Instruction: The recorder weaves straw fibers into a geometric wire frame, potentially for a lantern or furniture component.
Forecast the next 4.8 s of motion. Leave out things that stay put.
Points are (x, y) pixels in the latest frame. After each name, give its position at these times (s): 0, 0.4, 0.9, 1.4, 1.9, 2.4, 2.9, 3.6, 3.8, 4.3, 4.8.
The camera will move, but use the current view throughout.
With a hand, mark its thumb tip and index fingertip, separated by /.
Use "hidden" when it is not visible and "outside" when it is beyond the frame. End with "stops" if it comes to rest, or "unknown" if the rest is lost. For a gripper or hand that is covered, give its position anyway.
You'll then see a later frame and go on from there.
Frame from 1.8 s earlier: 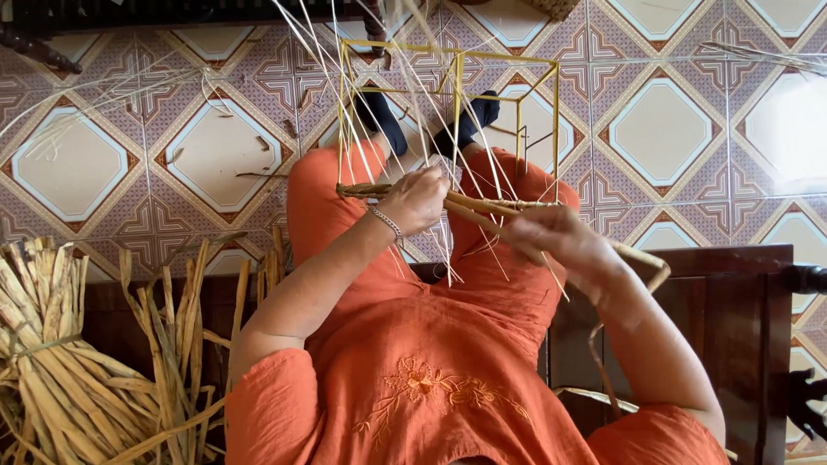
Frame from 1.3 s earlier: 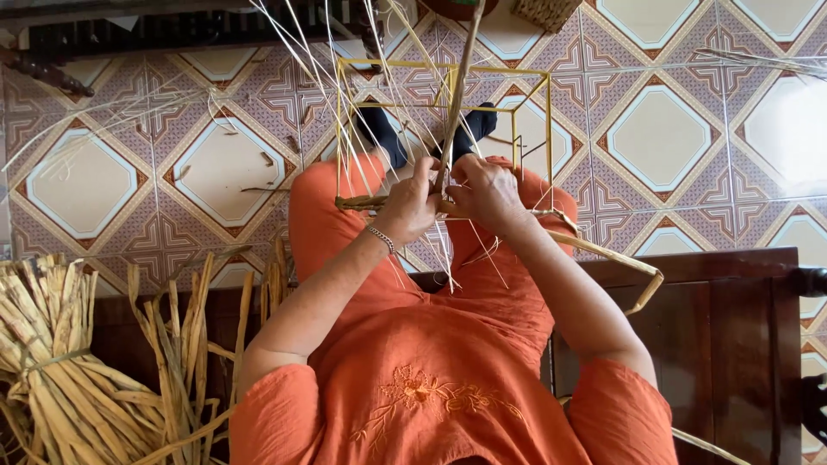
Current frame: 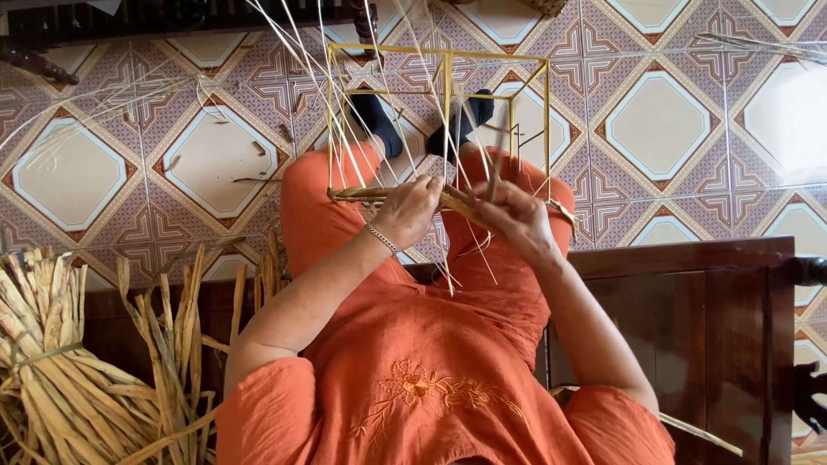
short dried straw strand: (496, 165) (537, 201) (544, 202) (570, 197) (570, 197) (554, 197) (570, 193) (600, 203) (607, 202) (608, 198) (609, 193)
long dried straw strand: (553, 207) (481, 246) (529, 252) (529, 252) (529, 252) (564, 276) (522, 298) (489, 199) (486, 191) (496, 193) (631, 177)
pale dried straw strand: hidden hidden (197, 288) (332, 220) (466, 234) (549, 234) (630, 233) (642, 253) (642, 253) (677, 294) (509, 234)
left hand: (425, 200)/(437, 181) (430, 201)/(433, 197) (236, 297)/(214, 283) (336, 225)/(335, 213) (479, 207)/(480, 181) (444, 200)/(452, 197) (440, 203)/(443, 200) (441, 195)/(436, 193) (438, 195)/(434, 193) (450, 195)/(457, 180) (470, 211)/(452, 200)
right hand: (485, 205)/(482, 205) (509, 215)/(499, 211) (598, 196)/(575, 194) (825, 202)/outside (524, 200)/(515, 185) (613, 173)/(621, 166) (467, 190)/(477, 192) (482, 212)/(472, 180) (465, 218)/(473, 193) (490, 210)/(489, 185) (477, 186)/(483, 174)

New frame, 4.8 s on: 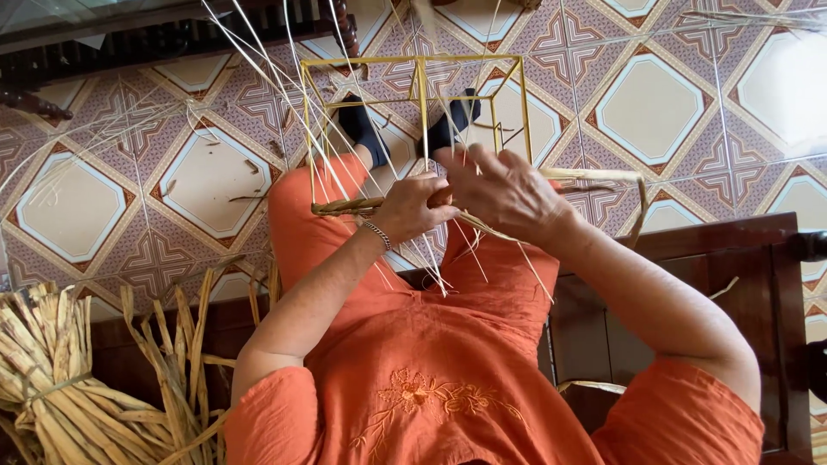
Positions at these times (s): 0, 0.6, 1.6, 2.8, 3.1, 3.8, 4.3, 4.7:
short dried straw strand: (579, 189) (513, 194) hidden hidden hidden hidden hidden hidden
long dried straw strand: (588, 174) (552, 159) (589, 235) (476, 204) (546, 260) (549, 279) (480, 215) (493, 206)
pale dried straw strand: (498, 232) (549, 265) (539, 290) (617, 245) (624, 200) (566, 227) (567, 248) (602, 328)
left hand: (456, 214)/(438, 204) (440, 192)/(442, 175) (438, 181)/(438, 187) (447, 204)/(463, 176) (467, 227)/(457, 210) (459, 190)/(456, 188) (458, 192)/(462, 189) (469, 183)/(469, 182)
right hand: (456, 189)/(461, 177) (527, 180)/(577, 170) (476, 210)/(473, 196) (496, 205)/(504, 205) (486, 185)/(493, 183) (470, 202)/(490, 189) (486, 216)/(494, 206) (504, 216)/(508, 209)

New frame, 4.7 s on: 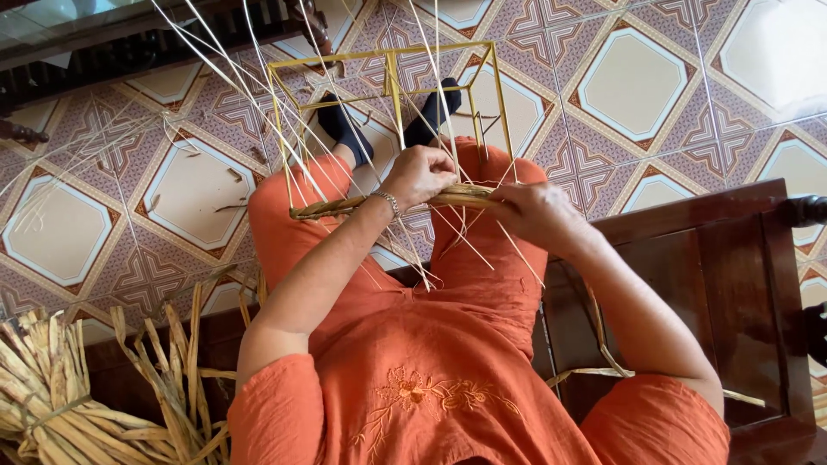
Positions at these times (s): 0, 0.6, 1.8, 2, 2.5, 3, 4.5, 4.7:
long dried straw strand: (472, 196) (634, 163) (564, 308) (578, 317) (619, 227) (600, 236) (518, 235) (603, 256)
pale dried straw strand: (594, 310) (575, 274) (625, 221) (627, 204) (651, 222) (566, 256) (490, 197) (489, 207)
left hand: (453, 174)/(453, 173) (470, 211)/(453, 200) (455, 176)/(460, 140) (460, 179)/(452, 122) (462, 197)/(478, 185) (492, 192)/(474, 189) (466, 180)/(463, 167) (472, 180)/(466, 141)
right hand: (489, 205)/(494, 198) (487, 174)/(502, 173) (493, 206)/(505, 197) (494, 225)/(495, 197) (515, 186)/(515, 177) (515, 187)/(514, 195) (516, 197)/(523, 181) (497, 222)/(507, 206)

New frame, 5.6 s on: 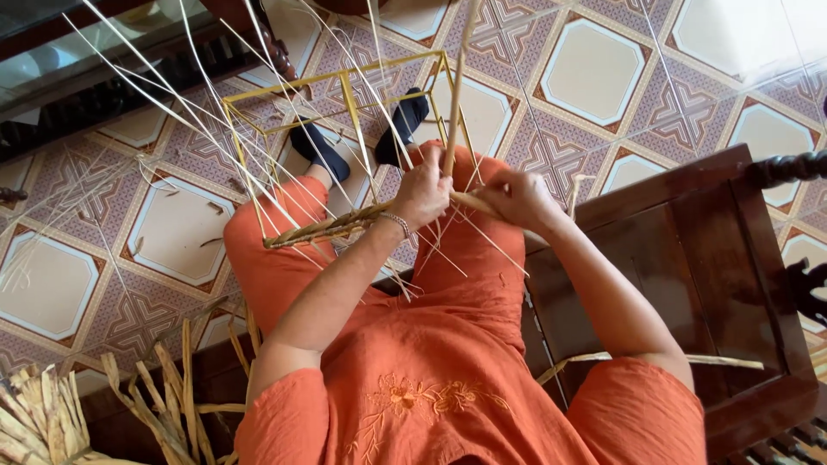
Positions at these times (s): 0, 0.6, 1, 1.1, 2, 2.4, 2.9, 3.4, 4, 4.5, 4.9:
long dried straw strand: (457, 97) (496, 227) (486, 219) (485, 215) (614, 224) (507, 108) (496, 112) (470, 117) (434, 84) (428, 113) (470, 141)
pale dried straw strand: (485, 205) (567, 172) (571, 169) (562, 182) (508, 183) (496, 187) (509, 184) (506, 242) (511, 251) (502, 249) (495, 242)
left hand: (450, 181)/(446, 157) (466, 188)/(460, 186) (459, 185)/(453, 183) (458, 181)/(451, 178) (459, 210)/(475, 196) (457, 180)/(450, 173) (453, 175)/(445, 164) (456, 177)/(448, 168) (470, 197)/(463, 190) (461, 201)/(458, 201) (458, 197)/(464, 197)
right hand: (483, 196)/(486, 189) (470, 176)/(473, 164) (475, 186)/(496, 190) (476, 189)/(495, 196) (504, 218)/(509, 205) (503, 193)/(509, 188) (491, 204)/(494, 191) (480, 164)/(474, 155) (482, 168)/(472, 175) (504, 161)/(492, 170) (543, 164)/(538, 169)

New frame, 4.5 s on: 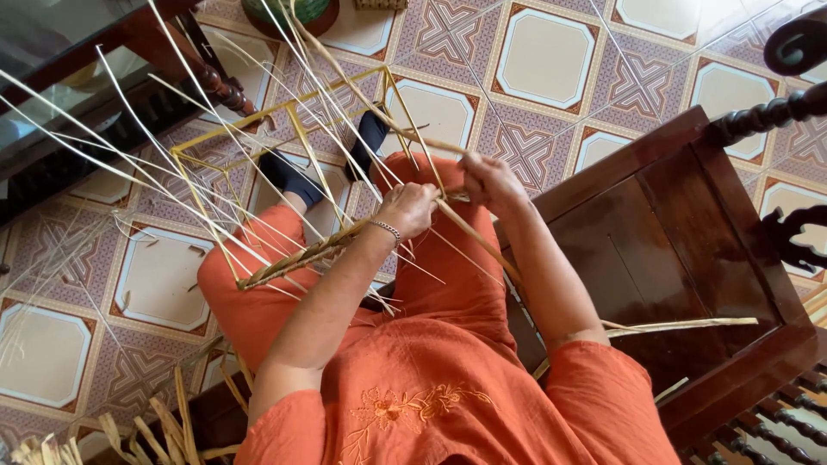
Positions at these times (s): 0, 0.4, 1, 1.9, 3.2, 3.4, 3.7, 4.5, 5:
long dried straw strand: (388, 123) (438, 140) (554, 134) (313, 163) (363, 257) (362, 263) (362, 274) (366, 282) (353, 229)
pale dried straw strand: (485, 243) (476, 237) (499, 258) (493, 153) (419, 122) (426, 114) (423, 114) (320, 257) (300, 254)
left hand: (435, 203)/(433, 202) (432, 199)/(437, 198) (479, 185)/(472, 171) (432, 180)/(438, 178) (438, 167)/(413, 146) (435, 167)/(402, 140) (430, 186)/(402, 147) (384, 208)/(397, 206) (359, 234)/(349, 210)
right hand: (472, 156)/(462, 166) (514, 151)/(510, 156) (577, 122)/(604, 101) (465, 179)/(460, 176) (443, 163)/(431, 165) (444, 170)/(435, 178) (439, 174)/(437, 165) (438, 171)/(447, 158) (434, 196)/(425, 181)

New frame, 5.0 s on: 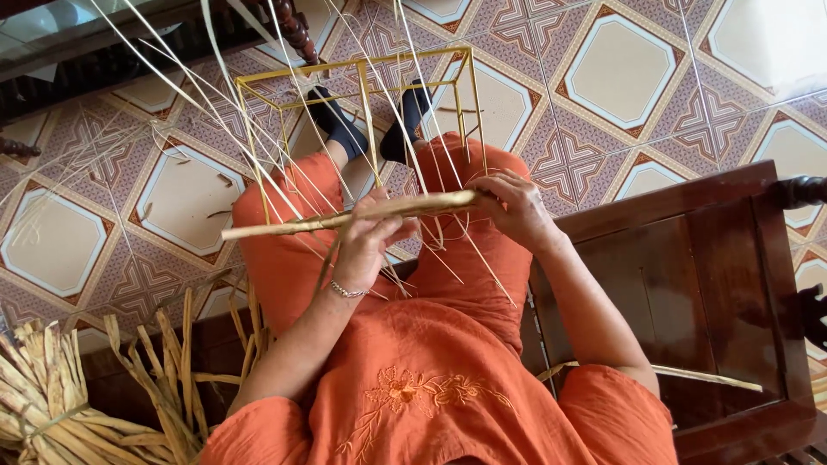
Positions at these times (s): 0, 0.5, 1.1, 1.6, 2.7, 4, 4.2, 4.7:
long dried straw strand: (388, 209) (398, 177) (378, 183) (387, 163) (346, 230) (335, 256) (243, 337) (437, 282)
pale dried straw strand: (329, 221) (316, 247) (489, 247) (470, 239) (470, 225) (357, 141) (373, 147) (360, 187)
left hand: (394, 216)/(389, 190) (462, 194)/(447, 192) (444, 193)/(463, 200) (487, 181)/(475, 106) (423, 210)/(431, 196) (423, 195)/(429, 185) (446, 190)/(437, 189) (458, 218)/(459, 220)
right hand: (476, 197)/(472, 180) (482, 190)/(478, 185) (464, 184)/(469, 177) (475, 202)/(471, 197) (536, 151)/(529, 138) (466, 194)/(466, 185) (469, 198)/(465, 192) (461, 191)/(461, 176)

